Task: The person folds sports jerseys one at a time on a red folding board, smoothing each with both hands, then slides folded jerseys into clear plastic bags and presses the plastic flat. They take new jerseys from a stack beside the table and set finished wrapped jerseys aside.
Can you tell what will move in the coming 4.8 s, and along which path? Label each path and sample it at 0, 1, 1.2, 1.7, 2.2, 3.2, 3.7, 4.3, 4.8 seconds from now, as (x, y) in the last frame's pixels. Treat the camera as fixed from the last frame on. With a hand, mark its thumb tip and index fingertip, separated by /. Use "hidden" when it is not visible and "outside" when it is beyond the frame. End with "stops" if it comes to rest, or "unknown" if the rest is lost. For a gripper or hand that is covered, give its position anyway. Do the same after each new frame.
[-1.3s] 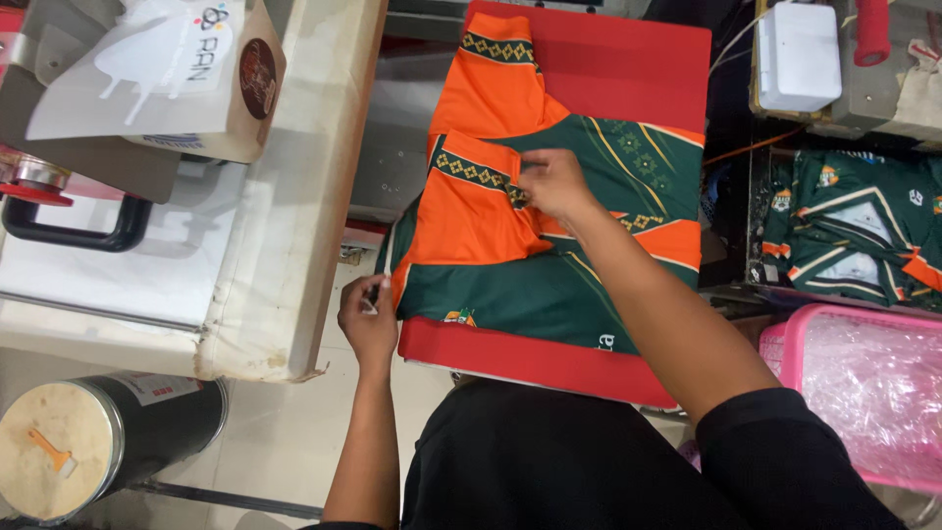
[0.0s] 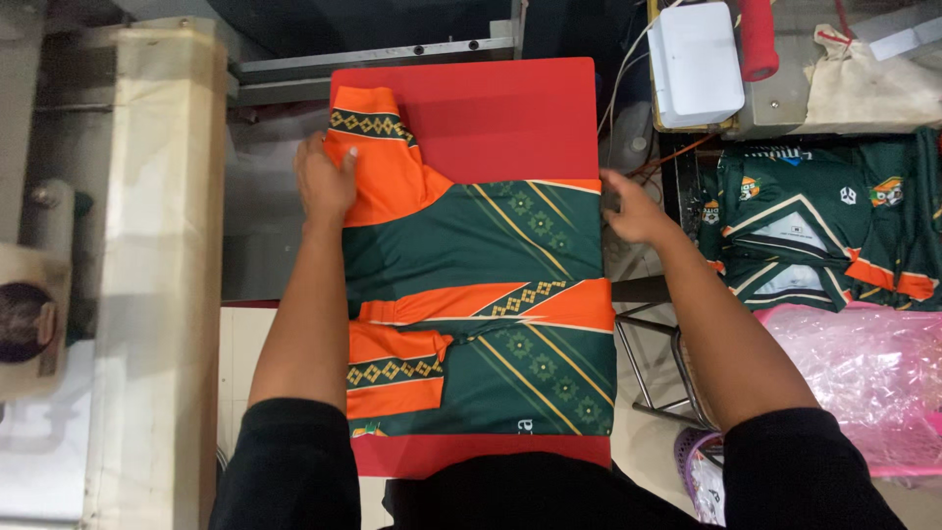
green and orange sports jersey: (471, 280) (465, 338) (467, 337) (467, 344) (464, 341) (451, 340) (513, 342) (463, 342) (462, 333)
left hand: (360, 135)/(321, 111) (314, 397)/(330, 387) (338, 388)/(331, 380) (353, 390)/(356, 367) (355, 342)/(340, 309) (445, 351)/(435, 294) (643, 398)/(632, 328) (494, 346)/(468, 293) (599, 394)/(620, 346)
right hand: (598, 210)/(586, 166) (616, 391)/(614, 382) (631, 346)/(630, 336) (417, 343)/(424, 312) (488, 350)/(495, 348) (562, 294)/(537, 290) (745, 333)/(721, 288) (567, 334)/(565, 317) (622, 296)/(590, 269)

